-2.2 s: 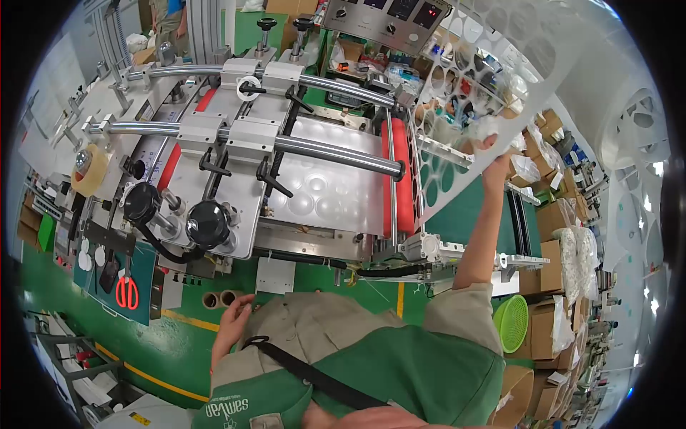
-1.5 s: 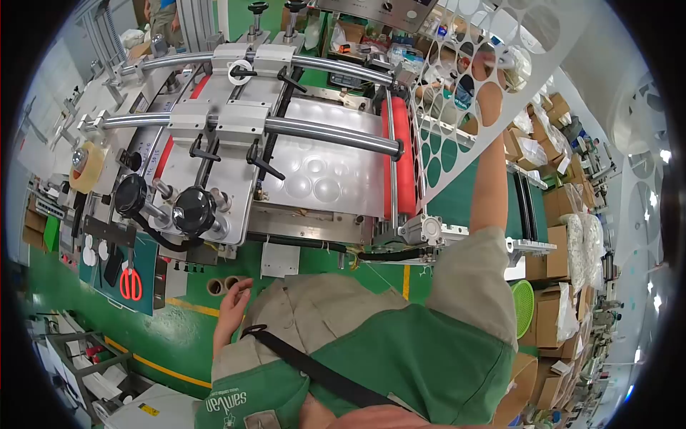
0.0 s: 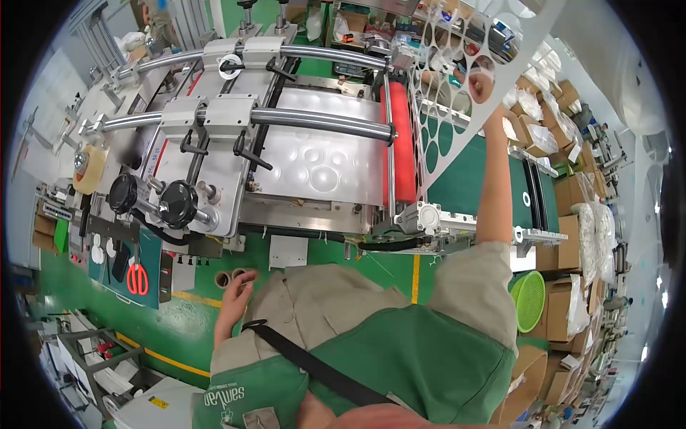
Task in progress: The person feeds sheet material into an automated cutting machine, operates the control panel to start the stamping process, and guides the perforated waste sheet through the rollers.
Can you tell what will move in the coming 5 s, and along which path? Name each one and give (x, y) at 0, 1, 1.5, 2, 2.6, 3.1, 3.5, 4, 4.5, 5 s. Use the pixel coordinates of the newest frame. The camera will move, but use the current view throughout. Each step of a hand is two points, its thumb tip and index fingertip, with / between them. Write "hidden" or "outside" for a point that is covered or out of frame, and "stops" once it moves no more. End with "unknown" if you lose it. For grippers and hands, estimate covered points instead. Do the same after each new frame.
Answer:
perforated white waste sheet: (463, 75) (456, 90) (447, 106) (421, 91) hidden hidden hidden hidden hidden hidden
thin pen: hidden hidden hidden hidden hidden (69, 319) (78, 301) hidden hidden hidden
left hand: (251, 285)/(252, 274) (257, 288)/(257, 277) (261, 302)/(261, 292) unknown
right hand: (466, 80)/(468, 82) (425, 165)/(425, 159) (448, 143)/(447, 138) unknown

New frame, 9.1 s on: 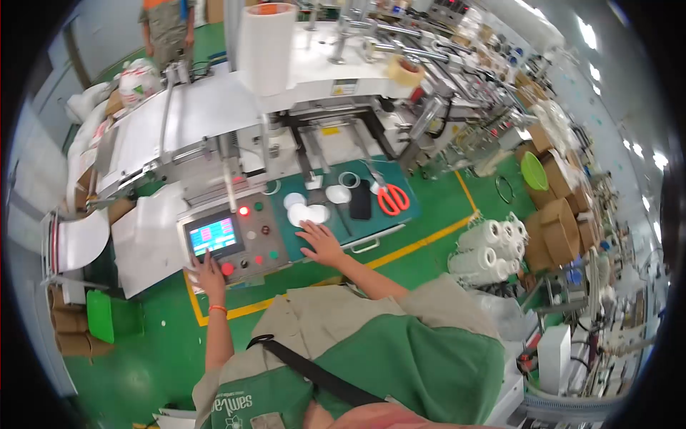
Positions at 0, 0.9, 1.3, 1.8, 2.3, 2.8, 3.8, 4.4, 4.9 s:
thin pen: hidden hidden hidden hidden (457, 241) (481, 249) (528, 76) hidden hidden
left hand: (213, 261)/(207, 250) (212, 261)/(207, 250) (214, 261)/(207, 249) (308, 224)/(301, 207) (434, 211)/(437, 204) (487, 222)/(492, 220) (480, 132)/(478, 128) (479, 135)/(477, 132) (483, 142)/(480, 138)
right hand: (304, 250)/(299, 232) (302, 250)/(298, 233) (306, 247)/(301, 230) (354, 234)/(351, 223) (456, 240)/(455, 236) (481, 247)/(480, 242) (529, 79)/(529, 76) (513, 50)/(513, 48) (507, 59)/(499, 59)

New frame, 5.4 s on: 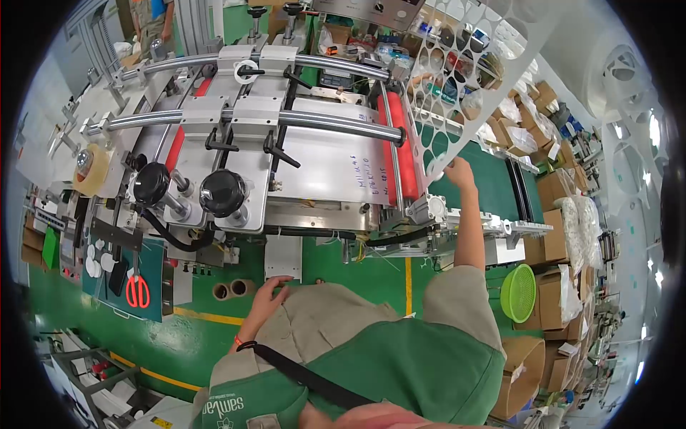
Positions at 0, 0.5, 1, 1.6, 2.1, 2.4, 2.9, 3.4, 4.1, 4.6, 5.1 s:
perforated white waste sheet: (456, 80) (462, 71) (448, 97) (448, 97) hidden hidden hidden hidden hidden hidden hidden
left hand: (287, 289)/(290, 278) (292, 286)/(295, 273) (291, 304)/(289, 294) (197, 367)/(195, 356) (138, 369)/(137, 361) (93, 348)/(90, 341) (71, 321)/(70, 315) (46, 305)/(46, 300) (31, 254)/(32, 250) (36, 225)/(38, 217) (43, 205)/(45, 190)
right hand: (442, 158)/(447, 155) (426, 148)/(422, 155) (441, 152)/(437, 151) (359, 188)/(358, 190) (119, 293)/(130, 292) (100, 279)/(109, 279) (81, 278)/(89, 280) (62, 291)/(68, 296) (54, 258)/(58, 262) (51, 244)/(54, 248) (32, 220)/(34, 224)

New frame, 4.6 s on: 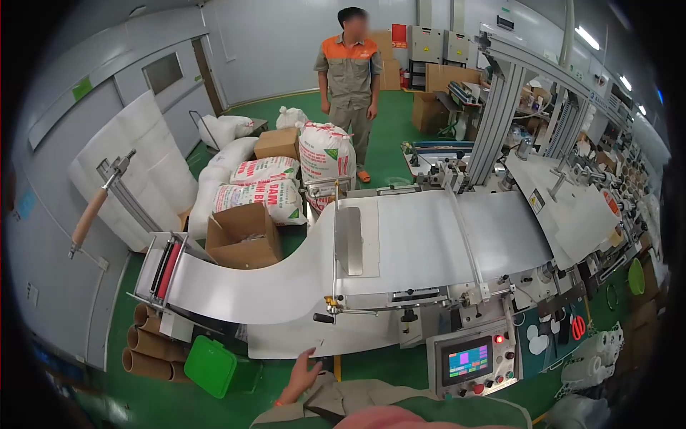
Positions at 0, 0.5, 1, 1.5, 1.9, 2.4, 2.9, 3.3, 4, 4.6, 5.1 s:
long white sheet material: (273, 292) (273, 292) (283, 282) (278, 281) (279, 287) (275, 288) (279, 285) (290, 281) (285, 278) stops
thin pen: hidden hidden (298, 301) (301, 319) (299, 313) stops
left hand: (321, 365)/(312, 349) (312, 323)/(297, 295) (322, 325)/(307, 291) (319, 306)/(307, 279) (305, 305)/(301, 284) (298, 306)/(297, 293) (301, 311)/(296, 296) (303, 310)/(319, 319) (302, 308)/(313, 314) stops
right hand: (408, 379)/(413, 383) (365, 360)/(372, 364) (302, 307)/(296, 298) (294, 322)/(293, 319) (293, 314)/(293, 311) (293, 313)/(293, 311) (295, 313)/(295, 309) (293, 311)/(294, 305) stops

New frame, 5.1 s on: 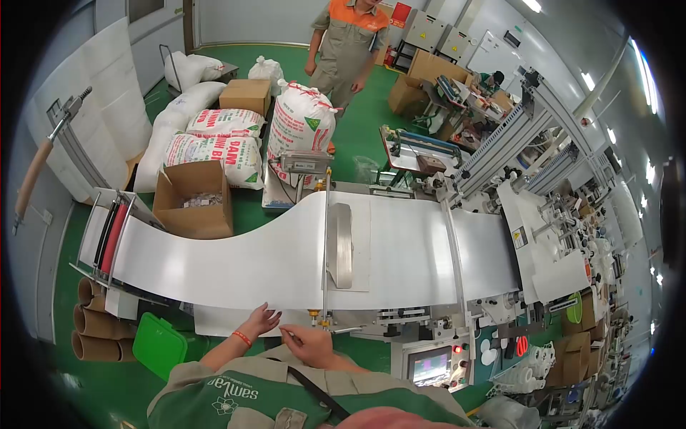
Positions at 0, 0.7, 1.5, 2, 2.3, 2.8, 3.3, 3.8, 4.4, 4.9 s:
long white sheet material: (252, 270) (256, 277) (249, 275) (242, 279) (242, 279) (242, 279) (242, 279) (246, 274) (240, 280) (241, 283)
left hand: (265, 302)/(274, 306) (245, 293)/(253, 300) (236, 292)/(246, 297) (260, 330)/(261, 330) (254, 343)/(251, 343) (254, 345)/(251, 341) (255, 343)/(254, 341) (258, 327)/(240, 306) (276, 301)/(276, 283) (275, 301)/(274, 278)

